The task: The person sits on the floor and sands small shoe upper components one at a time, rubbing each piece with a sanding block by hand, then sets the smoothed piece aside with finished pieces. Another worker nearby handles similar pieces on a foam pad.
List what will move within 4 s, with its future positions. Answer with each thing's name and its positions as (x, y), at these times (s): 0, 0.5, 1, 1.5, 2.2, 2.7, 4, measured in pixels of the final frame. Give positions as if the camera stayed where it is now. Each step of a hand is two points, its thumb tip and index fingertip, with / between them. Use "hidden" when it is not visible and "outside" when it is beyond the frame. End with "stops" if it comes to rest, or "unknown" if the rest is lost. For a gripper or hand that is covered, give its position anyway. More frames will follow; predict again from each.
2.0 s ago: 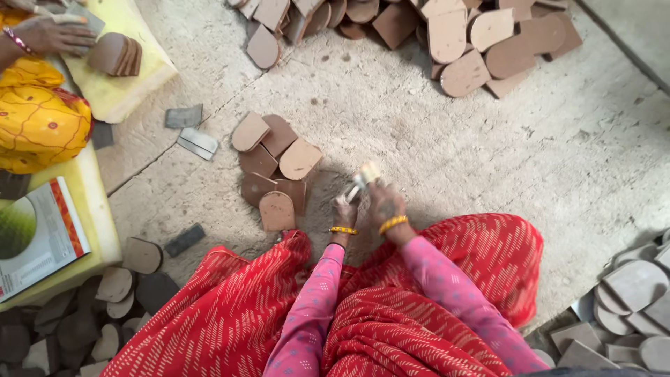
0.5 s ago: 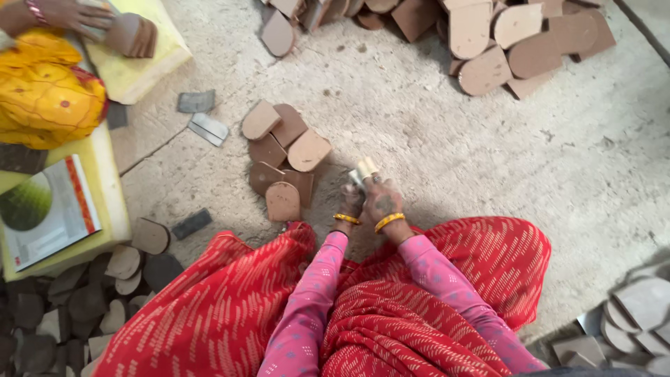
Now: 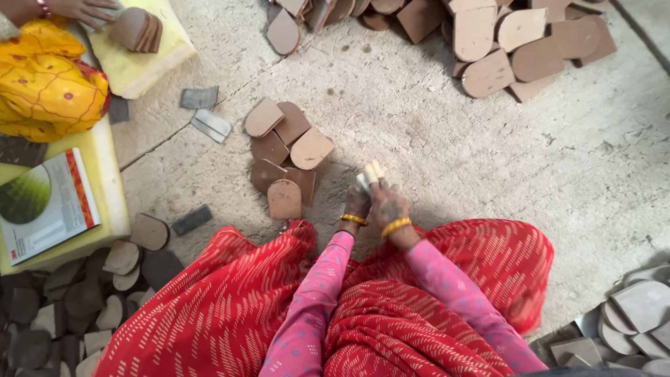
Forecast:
left hand: (378, 182)/(377, 176) (364, 186)/(360, 187) (359, 182)/(356, 182) (355, 182)/(358, 184) (362, 186)/(356, 175) (355, 192)/(356, 182) (358, 185)/(359, 186)
right hand: (378, 195)/(376, 175) (365, 196)/(361, 181) (369, 194)/(367, 186) (372, 188)/(371, 180) (370, 188)/(373, 181) (362, 196)/(359, 182) (369, 188)/(370, 182)

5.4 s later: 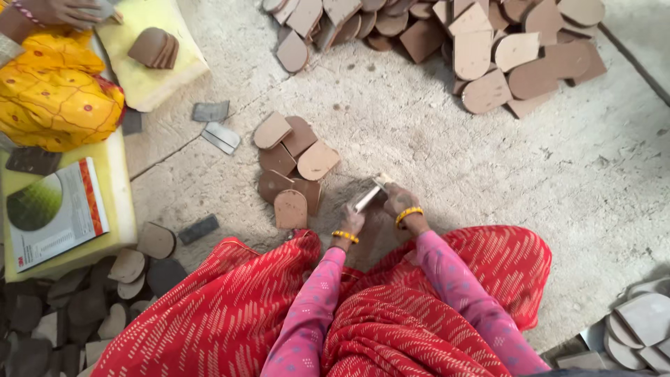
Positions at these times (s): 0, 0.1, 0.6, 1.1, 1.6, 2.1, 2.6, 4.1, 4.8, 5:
grey sandpaper piece: (379, 187) (379, 190) (370, 193) (372, 190) (371, 199) (365, 198) (364, 197) (364, 188) (374, 189) (379, 189)
grey-brown arch-shaped shoe piece: (367, 198) (365, 203) (371, 203) (369, 200) (365, 204) (361, 207) (359, 209) (361, 203) stops
left hand: (366, 205)/(364, 203) (365, 208)/(364, 205) (379, 200)/(376, 200) (378, 200)/(380, 194) (378, 197)/(379, 193) (372, 205)/(371, 204) (367, 213)/(367, 200) (370, 206)/(371, 195) (366, 209)/(365, 198) (369, 202)/(368, 192)
right hand: (387, 196)/(382, 182) (388, 191)/(386, 189) (383, 218)/(382, 185) (383, 214)/(385, 198) (384, 217)/(383, 199) (378, 215)/(379, 206) (376, 217)/(377, 195) (378, 208)/(377, 194) (376, 204)/(375, 193) (387, 197)/(385, 191)

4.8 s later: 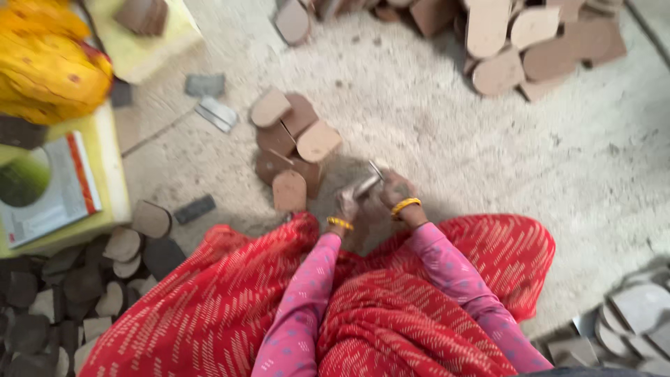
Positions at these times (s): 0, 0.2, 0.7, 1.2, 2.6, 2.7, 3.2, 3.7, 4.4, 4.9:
grey sandpaper piece: (376, 171) (381, 171) (366, 171) (356, 179) (516, 141) (429, 134) (371, 151) (365, 143) (370, 173) (375, 170)
grey-brown arch-shaped shoe piece: (365, 186) (368, 184) (365, 185) (377, 174) hidden hidden hidden hidden hidden hidden
tan arch-shaped shoe piece: (318, 141) (318, 141) (318, 141) (318, 141) (328, 134) (333, 129) (364, 165) (365, 162) (374, 156) (374, 156)
left hand: (367, 192)/(366, 180) (370, 185)/(370, 174) (373, 184)/(377, 181) (371, 179)/(371, 175) (326, 140)/(320, 130) (329, 137)/(325, 132) (364, 169)/(363, 158) (361, 162)/(364, 154) (367, 168)/(366, 159) (363, 169)/(361, 159)
right hand: (378, 186)/(377, 175) (389, 179)/(387, 173) (377, 190)/(377, 176) (373, 198)/(367, 170) (509, 158)/(493, 149) (434, 137)/(425, 128) (381, 167)/(384, 157) (374, 166)/(374, 149) (384, 185)/(376, 168) (388, 184)/(386, 174)

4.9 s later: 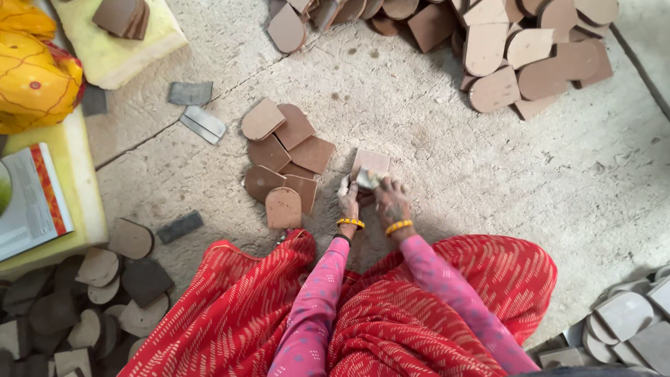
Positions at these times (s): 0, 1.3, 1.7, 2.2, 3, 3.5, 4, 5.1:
grey sandpaper piece: (367, 179) (356, 175) (357, 168) (357, 176) (391, 138) (412, 159) (365, 186) (371, 187)
tan arch-shaped shoe piece: (370, 168) (375, 165) (375, 162) (372, 164) (372, 171) (372, 195) (369, 176) (372, 174)
left hand: (356, 178)/(354, 168) (365, 177)/(363, 166) (367, 176)/(365, 167) (365, 178)/(362, 171) (371, 187)/(356, 172) (368, 192)/(350, 173) (361, 185)/(354, 173) (366, 184)/(360, 171)
right hand: (381, 193)/(378, 183) (366, 194)/(364, 184) (370, 181)/(367, 170) (373, 191)/(367, 174) (394, 136)/(398, 139) (412, 145)/(420, 157) (374, 205)/(372, 186) (381, 206)/(376, 192)

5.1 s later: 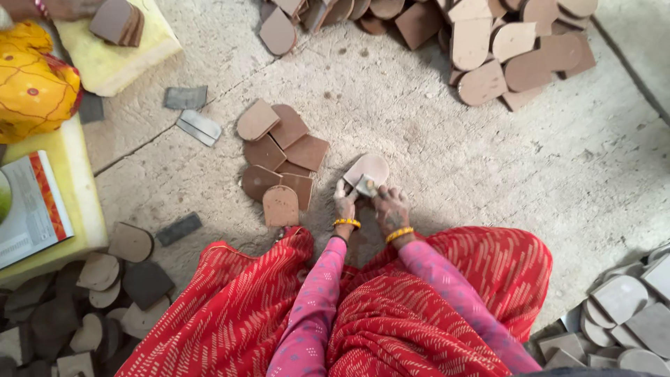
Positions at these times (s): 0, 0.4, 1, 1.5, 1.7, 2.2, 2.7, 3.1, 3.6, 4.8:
grey sandpaper piece: (366, 185) (367, 181) (362, 175) (365, 168) (366, 157) (372, 174) (371, 173) (381, 166) (409, 157) (368, 186)
tan arch-shaped shoe piece: (366, 173) (367, 171) (367, 173) (366, 174) (363, 173) (368, 170) (368, 170) (367, 172) (372, 173) (365, 194)
left hand: (361, 183)/(355, 171) (361, 181)/(355, 168) (361, 184)/(355, 171) (362, 184)/(355, 170) (362, 180)/(353, 165) (364, 180)/(356, 166) (364, 180)/(355, 168) (363, 181)/(357, 172) (365, 181)/(356, 167) (372, 182)/(372, 184)
right hand: (376, 204)/(372, 190) (375, 197)/(373, 192) (375, 189)/(369, 179) (381, 183)/(371, 168) (375, 178)/(370, 169) (380, 192)/(378, 183) (380, 195)/(377, 187) (388, 186)/(387, 175) (405, 165)/(410, 154) (385, 202)/(383, 195)

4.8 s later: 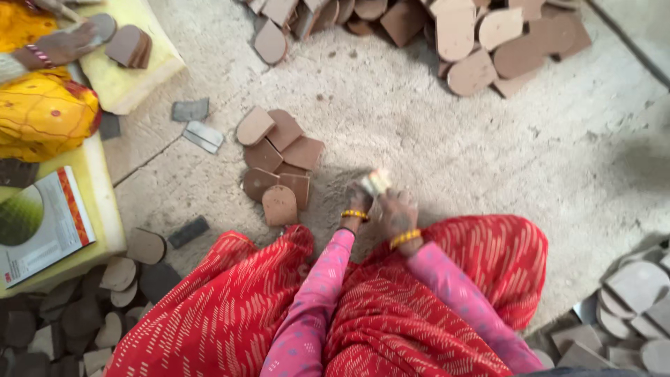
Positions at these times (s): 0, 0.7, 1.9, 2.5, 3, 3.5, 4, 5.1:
grey sandpaper piece: (371, 184) (372, 180) (367, 175) (361, 188) (367, 181) (362, 177) (375, 164) (364, 177)
tan arch-shaped shoe piece: (368, 193) (368, 189) (365, 192) (358, 199) (360, 197) (354, 193) (368, 184) (359, 189)
left hand: (375, 181)/(374, 183) (372, 180)/(371, 181) (361, 192)/(366, 186) (367, 199)/(366, 195) (369, 199)/(366, 194) (365, 189)/(361, 182) (373, 189)/(369, 177) (361, 193)/(363, 185)
right hand: (388, 200)/(385, 193) (386, 193)/(382, 187) (369, 196)/(370, 184) (375, 198)/(376, 187) (371, 196)/(372, 187) (366, 186)/(363, 181) (385, 182)/(384, 173) (363, 190)/(368, 187)

